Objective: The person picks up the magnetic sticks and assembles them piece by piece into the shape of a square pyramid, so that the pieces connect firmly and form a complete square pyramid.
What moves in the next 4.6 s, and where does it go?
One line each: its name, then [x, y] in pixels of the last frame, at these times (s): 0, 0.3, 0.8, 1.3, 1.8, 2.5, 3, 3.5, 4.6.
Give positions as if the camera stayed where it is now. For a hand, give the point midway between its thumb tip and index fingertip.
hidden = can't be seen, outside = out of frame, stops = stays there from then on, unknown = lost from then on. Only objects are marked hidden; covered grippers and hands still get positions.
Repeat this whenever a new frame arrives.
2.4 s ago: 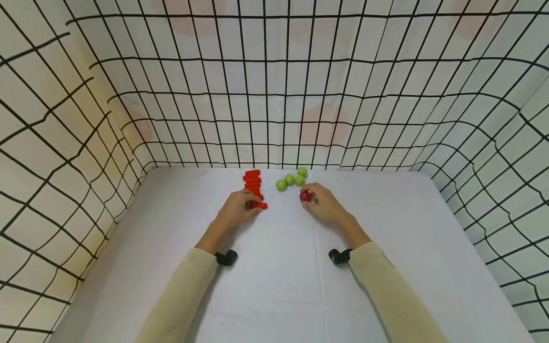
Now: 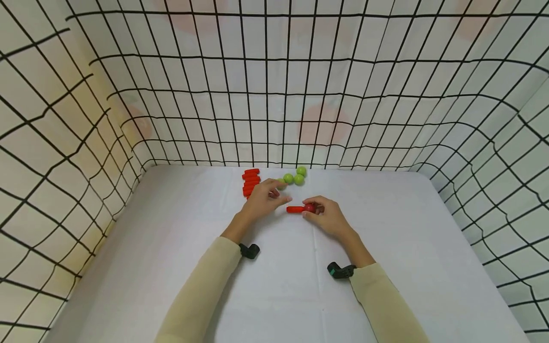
red magnetic ball: [310, 209] [310, 208] [310, 208] [310, 208] [311, 207] [309, 208] [311, 210] [318, 215] [310, 233]
red magnetic stick: [295, 210] [295, 209] [295, 209] [296, 208] [295, 208] [294, 210] [297, 209] [305, 214] [308, 220]
green magnetic ball: [280, 183] [280, 183] [281, 183] [280, 183] [278, 204] [280, 208] [285, 206] [293, 208] [306, 207]
left hand: [292, 193] [288, 183] [285, 183] [285, 184] [283, 206] [285, 210] [276, 201] [261, 199] [264, 205]

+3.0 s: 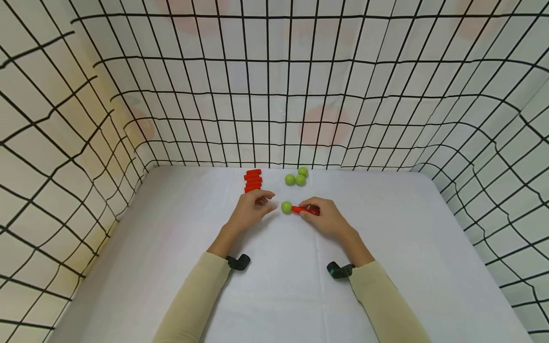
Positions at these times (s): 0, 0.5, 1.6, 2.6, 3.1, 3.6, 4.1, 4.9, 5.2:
red magnetic ball: [313, 211] [320, 215] [312, 233] stops
red magnetic stick: [299, 210] [307, 214] [310, 220] stops
green magnetic ball: [287, 207] [295, 208] [308, 207] stops
red magnetic stick: [257, 198] [257, 198] [263, 205] [290, 206] [292, 206] stops
left hand: [278, 201] [263, 199] [266, 206] [292, 207] [295, 207] [295, 206] [293, 198] [297, 180] [294, 183]

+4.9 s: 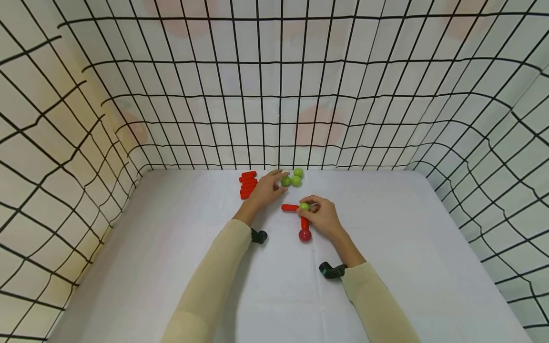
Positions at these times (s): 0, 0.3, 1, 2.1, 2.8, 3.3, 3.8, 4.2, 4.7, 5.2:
red magnetic ball: [305, 235] [305, 235] [305, 235] [306, 235] [304, 235] [303, 235] [297, 240] [285, 240] [274, 235] [270, 233]
red magnetic stick: [305, 222] [305, 223] [305, 223] [306, 223] [305, 222] [304, 224] [304, 229] [299, 234] [290, 234] [285, 233]
green magnetic ball: [304, 207] [304, 207] [305, 207] [305, 207] [305, 207] [305, 208] [311, 214] [313, 231] [305, 234] [301, 233]
red magnetic stick: [290, 208] [290, 207] [290, 208] [290, 208] [290, 207] [292, 206] [298, 210] [305, 216] [303, 219] [299, 219]
green magnetic ball: [286, 181] [282, 183] [271, 195] [276, 207] [277, 206] [278, 205] [285, 205] [298, 206] stops
red magnetic stick: [245, 195] [245, 195] [245, 195] [245, 195] [245, 195] [247, 195] [248, 195] [249, 201] [262, 202] [277, 203]
left hand: [292, 181] [289, 185] [278, 195] [282, 207] [281, 206] [274, 200] [253, 195] [255, 199] [266, 202] [279, 203]

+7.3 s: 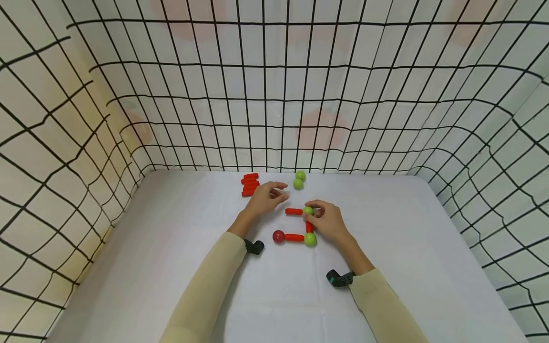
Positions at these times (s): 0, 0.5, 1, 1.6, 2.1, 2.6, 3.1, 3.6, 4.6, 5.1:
green magnetic ball: [298, 184] [298, 184] [296, 187] [280, 196] [278, 210] stops
red magnetic stick: [249, 193] [249, 193] [249, 193] [249, 193] [249, 193] [249, 193] [249, 193] [249, 193] [251, 198] [258, 204]
left hand: [291, 191] [301, 187] [299, 187] [285, 197] [283, 211] [285, 213] [284, 211] [284, 211] [257, 197] [263, 206]

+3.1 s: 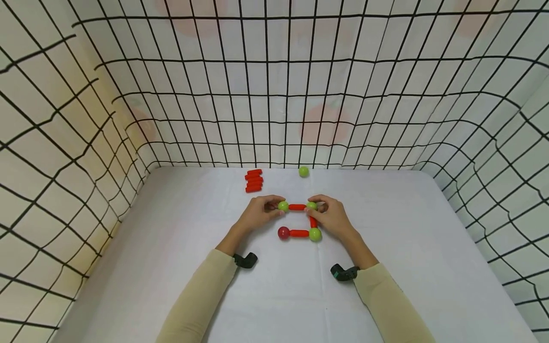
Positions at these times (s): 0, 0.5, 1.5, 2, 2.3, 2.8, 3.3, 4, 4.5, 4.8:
red magnetic stick: [253, 189] [253, 189] [254, 193] [262, 199] [269, 209] [283, 218] [284, 218] [278, 216] stops
left hand: [288, 207] [288, 207] [260, 192] [267, 201] [273, 207] [287, 216] [288, 217] [283, 214] [269, 196] [261, 187]
right hand: [310, 205] [304, 205] [307, 208] [308, 207] [308, 208] [308, 208] [307, 206] [306, 216] stops

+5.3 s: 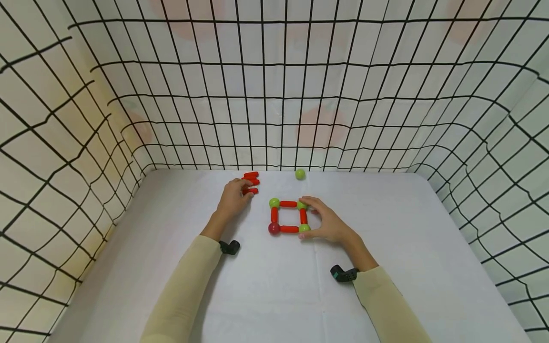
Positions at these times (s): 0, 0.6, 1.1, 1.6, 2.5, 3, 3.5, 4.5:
red magnetic ball: [274, 228] [273, 228] [274, 228] [275, 229] [299, 231] [307, 228] stops
red magnetic stick: [289, 229] [289, 229] [289, 229] [290, 228] [284, 226] [307, 213] stops
green magnetic ball: [305, 229] [304, 229] [304, 229] [305, 227] [305, 206] stops
red magnetic stick: [304, 216] [303, 217] [303, 216] [303, 215] [292, 202] stops
green magnetic ball: [302, 204] [302, 204] [301, 204] [301, 203] [279, 199] [279, 201] stops
red magnetic stick: [288, 204] [288, 203] [288, 204] [287, 203] [275, 209] [279, 211] stops
green magnetic ball: [274, 203] [274, 203] [275, 203] [274, 203] [270, 222] [276, 225] stops
red magnetic stick: [274, 215] [274, 216] [275, 217] [274, 212] [284, 226] [292, 227] stops
red magnetic stick: [250, 191] [257, 195] [271, 213] [274, 220] [299, 221] [307, 220] stops
red magnetic stick: [253, 182] [253, 182] [253, 182] [253, 182] [253, 182] [253, 182] [253, 182] [249, 193]
left hand: [257, 190] [264, 197] [276, 213] [278, 218] [278, 223] [283, 224] [267, 192] [257, 194]

